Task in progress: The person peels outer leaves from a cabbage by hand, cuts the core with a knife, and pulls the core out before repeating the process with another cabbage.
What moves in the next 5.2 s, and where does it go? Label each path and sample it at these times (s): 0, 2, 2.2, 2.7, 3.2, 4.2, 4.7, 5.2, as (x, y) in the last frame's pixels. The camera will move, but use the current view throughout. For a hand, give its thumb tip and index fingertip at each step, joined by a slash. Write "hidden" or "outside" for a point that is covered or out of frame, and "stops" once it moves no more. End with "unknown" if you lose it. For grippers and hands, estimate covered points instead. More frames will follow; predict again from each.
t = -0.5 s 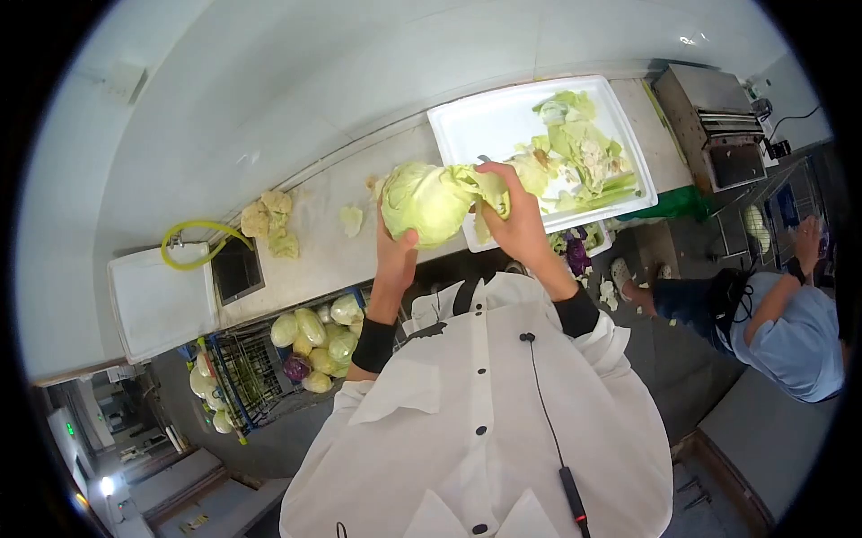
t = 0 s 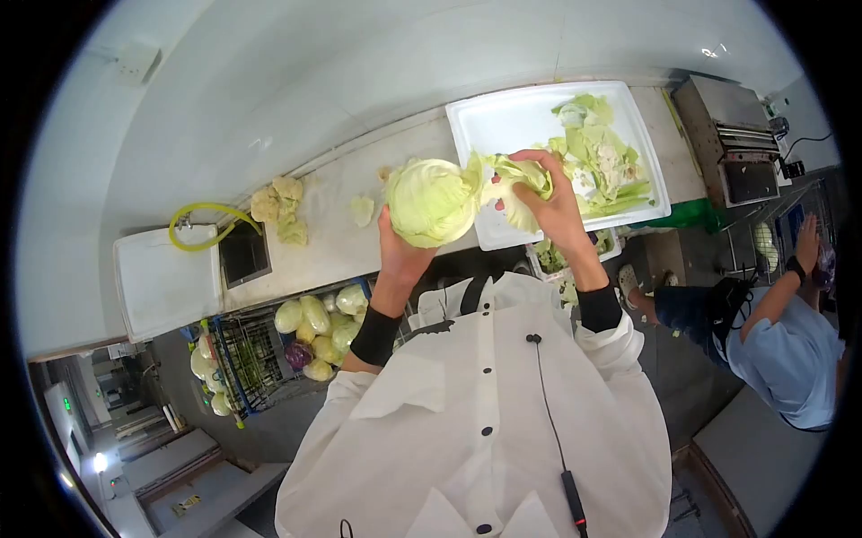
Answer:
pale green cabbage head: (431, 202) (417, 243) (424, 250) (471, 235) (462, 220) stops
large outer cabbage leaf: (517, 186) (540, 179) stops
curved knife with wooden handle: hidden (528, 186) (528, 186) (528, 186) (517, 180) (501, 221) (496, 223) (498, 232)
left hand: (383, 195)/(424, 175) (391, 234)/(432, 219) (382, 241)/(433, 224) (447, 220)/(451, 209) (457, 207)/(450, 206) (473, 214)/(452, 202) stops
right hand: (518, 185)/(513, 157) (611, 260)/(619, 270) (600, 248)/(598, 246) (481, 250)/(497, 216) (518, 203)/(529, 193) (500, 236)/(510, 234) (498, 238)/(506, 238) (500, 246)/(507, 243)

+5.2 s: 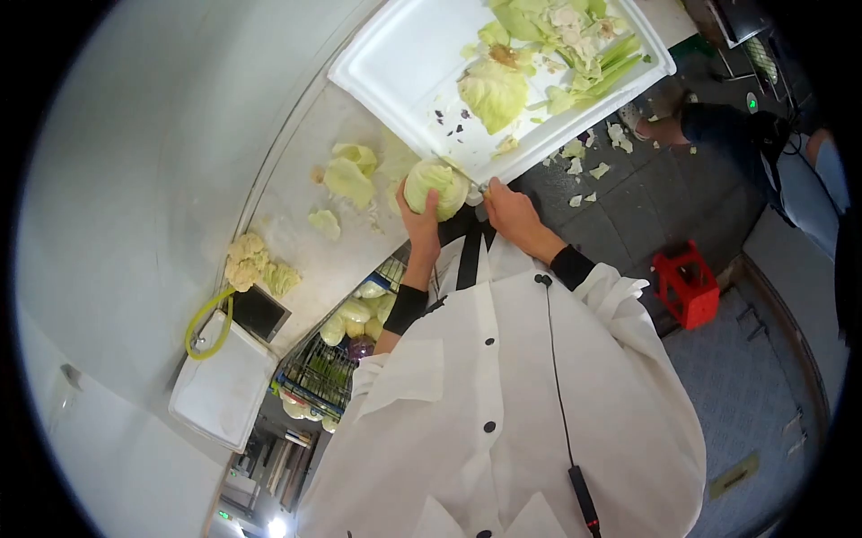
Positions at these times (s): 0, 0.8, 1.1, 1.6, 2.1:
pale green cabbage head: (435, 188) (430, 187) (428, 187) (413, 187) (395, 217)
curved knife with wooden handle: (478, 186) (472, 182) (463, 173) (477, 123) (467, 116)
left hand: (435, 186)/(410, 174) (422, 185)/(407, 174) (415, 182)/(407, 172) (379, 190)/(401, 171) (352, 222)/(394, 183)
right hand: (487, 196)/(494, 188) (482, 191)/(488, 185) (478, 178)/(482, 173) (489, 140)/(498, 128) (479, 164)/(469, 150)

